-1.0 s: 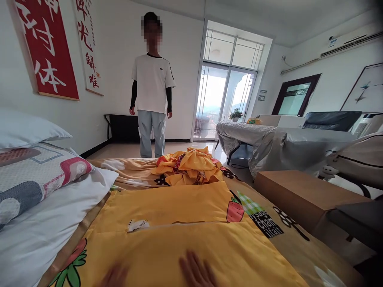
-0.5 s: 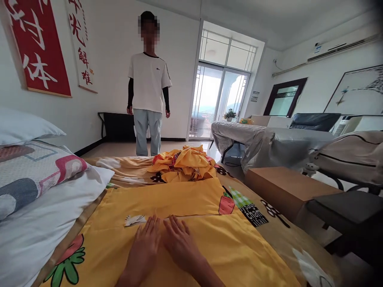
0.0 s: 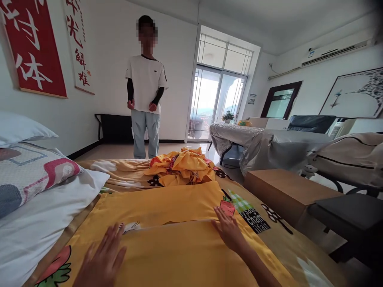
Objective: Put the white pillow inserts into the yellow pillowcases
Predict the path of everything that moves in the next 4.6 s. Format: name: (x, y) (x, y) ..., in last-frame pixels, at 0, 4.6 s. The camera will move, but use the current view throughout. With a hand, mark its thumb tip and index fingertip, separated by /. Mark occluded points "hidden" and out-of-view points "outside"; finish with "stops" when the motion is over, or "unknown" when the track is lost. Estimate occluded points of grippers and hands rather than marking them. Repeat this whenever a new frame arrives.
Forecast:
right hand: (213, 221)/(212, 212) (193, 195)/(193, 189)

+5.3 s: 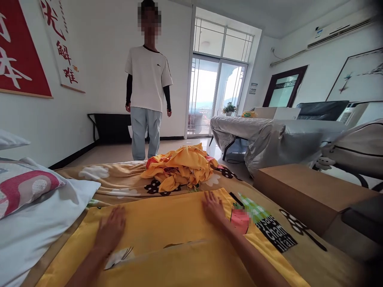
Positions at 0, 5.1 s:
left hand: (125, 220)/(127, 209) (150, 224)/(151, 212)
right hand: (202, 205)/(201, 196) (177, 217)/(174, 206)

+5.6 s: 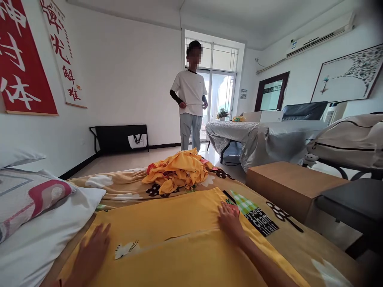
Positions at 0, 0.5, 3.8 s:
left hand: (107, 240)/(113, 228) (175, 236)/(173, 220) (61, 150)/(95, 123)
right hand: (221, 217)/(217, 207) (173, 261)/(170, 246) unknown

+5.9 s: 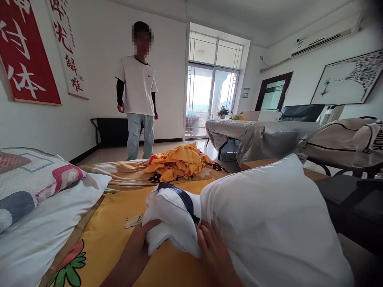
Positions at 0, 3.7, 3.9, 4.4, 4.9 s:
yellow pillowcase: (123, 235) (112, 260) (118, 273) (124, 280) (134, 271)
white pillow insert: (251, 223) (208, 210) (214, 210) (224, 213) (227, 218)
right hand: (205, 242)/(192, 225) (175, 247)/(159, 236) (180, 231)/(165, 227) (169, 246)/(167, 246) (158, 237)/(152, 231)

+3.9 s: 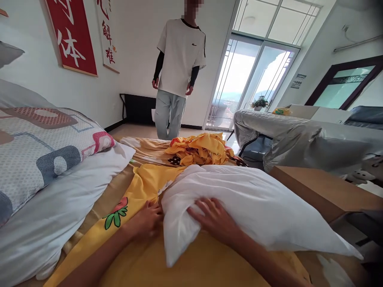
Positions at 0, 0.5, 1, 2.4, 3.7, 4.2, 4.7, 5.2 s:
yellow pillowcase: (141, 231) (148, 240) (158, 236) (165, 237) (159, 212) (154, 201) (167, 206) (156, 206)
white pillow insert: (242, 207) (251, 212) (260, 219) hidden (253, 222) (247, 219) (249, 220) (251, 220)
left hand: (158, 229)/(164, 228) (173, 223)/(168, 227) (180, 208)/(177, 211) (191, 212)/(189, 214) (198, 186)/(197, 186) (194, 177)/(193, 180) (231, 192)/(232, 193) (142, 164)/(142, 166)
right hand: (200, 215)/(185, 207) (186, 224)/(184, 223) (180, 215)/(174, 208) unknown

